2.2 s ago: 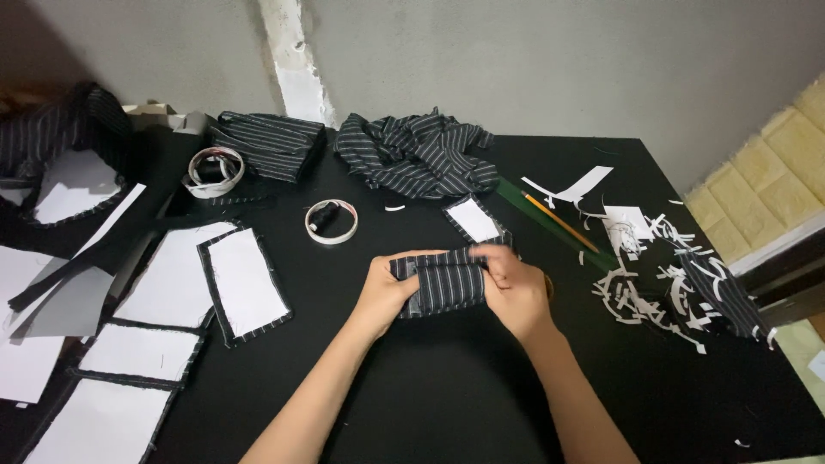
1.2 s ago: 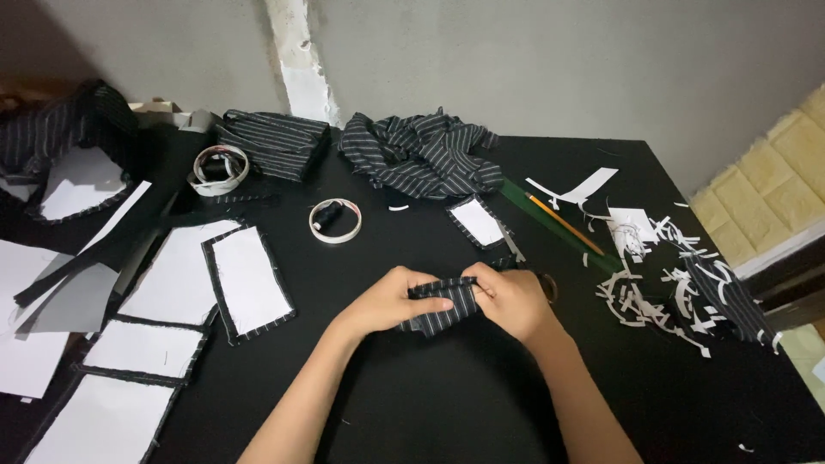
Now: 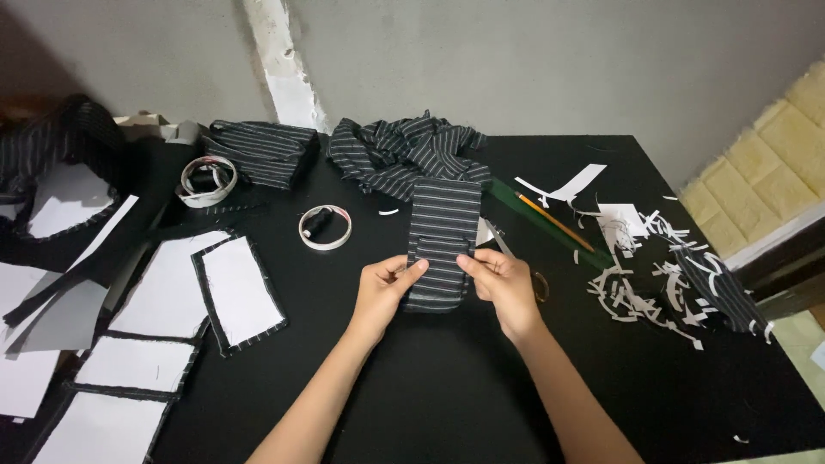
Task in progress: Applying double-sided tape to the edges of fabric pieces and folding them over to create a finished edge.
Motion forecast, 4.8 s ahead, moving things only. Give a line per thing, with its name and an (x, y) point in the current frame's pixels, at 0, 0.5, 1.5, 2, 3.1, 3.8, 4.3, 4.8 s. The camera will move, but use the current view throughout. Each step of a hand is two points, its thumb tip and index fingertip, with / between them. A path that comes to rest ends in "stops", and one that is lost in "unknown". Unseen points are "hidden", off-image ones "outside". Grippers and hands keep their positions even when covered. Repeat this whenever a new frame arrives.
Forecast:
black pinstriped fabric panel with pocket slit: (442, 244) (443, 242) (446, 238) (458, 243) (451, 273) (440, 242) (452, 261) (439, 264)
left hand: (418, 267)/(422, 267) (423, 270)/(420, 262) (419, 263)/(415, 257) (438, 280)/(436, 271) (423, 266)/(438, 262) (408, 241)/(420, 253) (458, 283)/(456, 265) (425, 256)/(431, 253)
right hand: (461, 260)/(459, 264) (460, 261)/(461, 264) (470, 259)/(468, 259) (444, 281)/(450, 258) (474, 253)/(476, 263) (459, 264)/(453, 270) (472, 247)/(477, 268) (456, 243)/(469, 240)

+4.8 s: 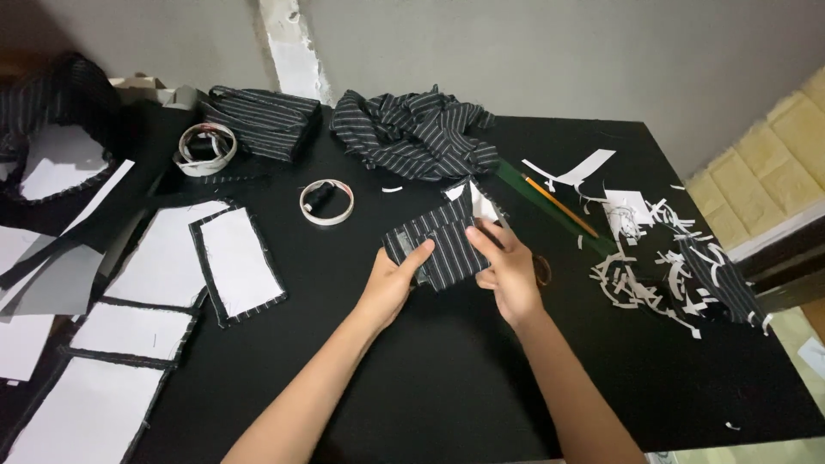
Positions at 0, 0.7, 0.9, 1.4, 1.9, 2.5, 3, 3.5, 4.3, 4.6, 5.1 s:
black pinstriped fabric panel with pocket slit: (445, 245) (437, 254) (443, 239) (454, 239) (456, 243) (458, 241) (460, 239) (451, 222) (471, 225) (470, 225) (460, 235)
left hand: (432, 236)/(437, 233) (424, 253)/(428, 251) (423, 238)/(419, 240) (445, 244)/(447, 247) (438, 243)/(445, 239) (435, 239)/(442, 241) (439, 242)/(446, 237) (418, 230)/(420, 223) (425, 235)/(427, 245) (425, 238)/(425, 247) (419, 253)/(412, 211)
right hand: (464, 224)/(476, 222) (451, 252)/(455, 238) (458, 244)/(463, 230) (463, 242)/(474, 253) (462, 238)/(478, 254) (461, 237)/(475, 253) (457, 240)/(479, 254) (478, 229)/(491, 264) (472, 243)/(505, 270) (474, 249)/(493, 269) (453, 253)/(487, 277)

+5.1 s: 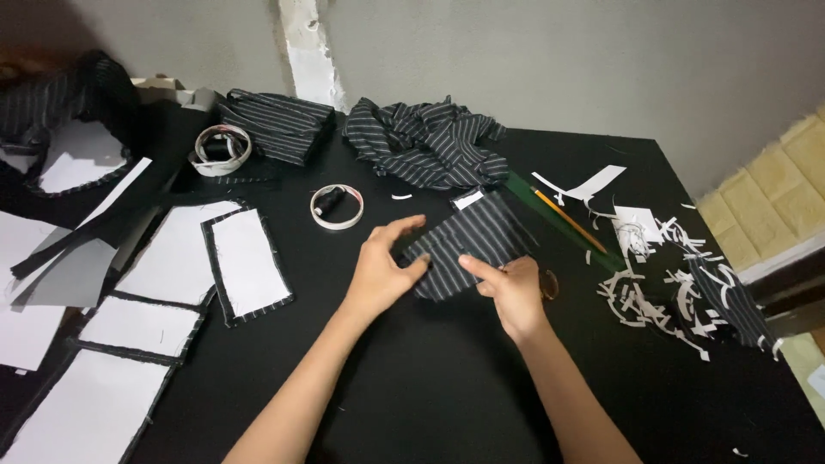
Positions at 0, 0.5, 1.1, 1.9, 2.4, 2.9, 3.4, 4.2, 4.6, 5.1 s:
left hand: (427, 261)/(422, 219) (439, 261)/(440, 257) (430, 238)/(424, 272) (441, 259)/(441, 257) (436, 256)/(443, 253) (440, 258)/(447, 249) (437, 255)/(447, 248) (428, 245)/(441, 239) (439, 254)/(444, 253) (441, 254)/(447, 247)
right hand: (462, 262)/(495, 288) (453, 279)/(497, 287) (460, 278)/(503, 286) (455, 282)/(503, 281) (456, 278)/(503, 282) (458, 279)/(500, 280) (473, 267)/(498, 269) (485, 264)/(499, 265) (480, 266)/(506, 271) (483, 259)/(518, 279)

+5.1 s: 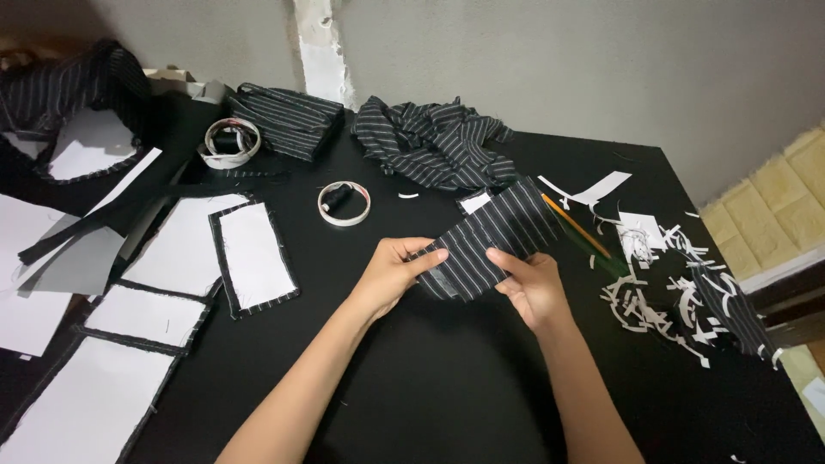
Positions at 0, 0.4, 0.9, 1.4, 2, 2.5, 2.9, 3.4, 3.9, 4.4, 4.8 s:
black pinstriped fabric panel with pocket slit: (487, 238) (487, 239) (487, 236) (459, 227) (462, 282) (468, 292) (453, 277) (460, 308) (476, 294) (479, 267) (486, 174)
left hand: (450, 253)/(456, 246) (452, 255)/(454, 249) (454, 241)/(451, 248) (426, 226)/(419, 241) (440, 265)/(433, 266) (454, 267)/(441, 271) (441, 244)/(427, 248) (431, 289)/(432, 275) (465, 265)/(473, 253) (472, 247)/(475, 240) (461, 178)/(455, 171)
right hand: (490, 260)/(525, 280) (491, 261)/(510, 276) (494, 254)/(516, 287) (489, 245)/(497, 264) (526, 245)/(515, 238) (477, 283)/(480, 277) (470, 274)/(477, 267) (461, 298)/(466, 302) (479, 272)/(502, 282) (486, 240)/(500, 253) (566, 148)/(584, 114)

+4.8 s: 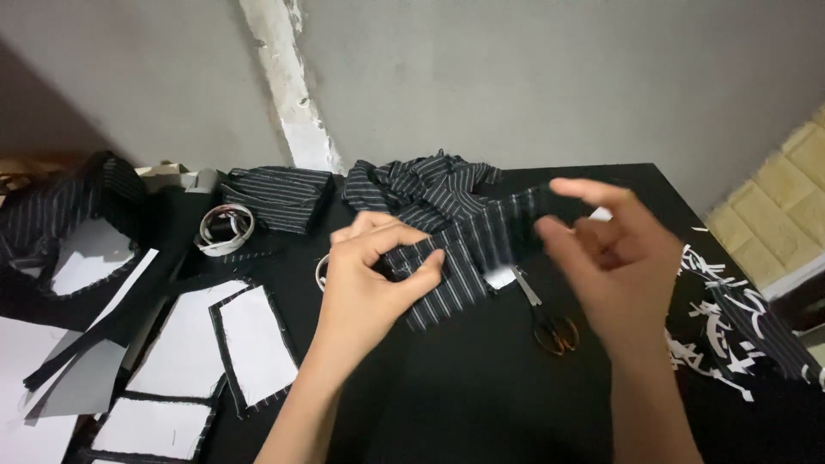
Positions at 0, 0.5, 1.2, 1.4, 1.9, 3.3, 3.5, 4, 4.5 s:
black pinstriped fabric panel with pocket slit: (467, 255) (474, 272) (507, 271) (512, 275) (513, 274) (520, 290) (520, 282) stops
left hand: (442, 260)/(435, 254) (460, 278)/(450, 277) (467, 271)/(457, 252) (467, 270)/(467, 275) (454, 268)/(458, 268) (469, 290)/(474, 293) (469, 283)/(473, 286) (458, 268)/(468, 269) (468, 269)/(484, 270)
right hand: (543, 220)/(555, 186) (474, 282)/(477, 288) (548, 216)/(536, 168) (541, 212)/(530, 166) (518, 207)/(512, 169) (538, 268)/(533, 241) (534, 271)/(528, 244) (525, 271)/(520, 244) (527, 279)/(523, 253)

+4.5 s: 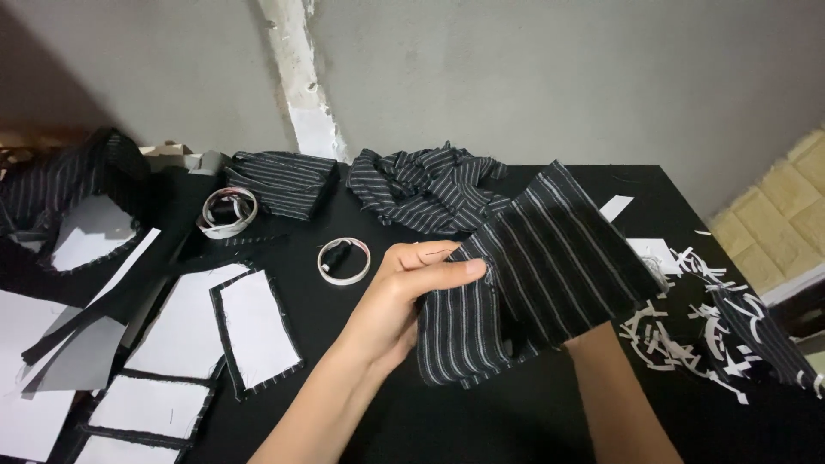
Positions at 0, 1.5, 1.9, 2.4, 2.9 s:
black pinstriped fabric panel with pocket slit: (528, 277) (538, 281) (535, 286) (484, 255) (486, 248)
left hand: (479, 267)/(494, 269) (491, 271)/(507, 271) (494, 272)/(507, 268) (457, 248)/(459, 264) (465, 260)/(464, 274)
right hand: (531, 280)/(528, 253) (543, 233)/(541, 201) (550, 222)/(548, 184) (565, 234)/(568, 231) (478, 258)/(488, 280)

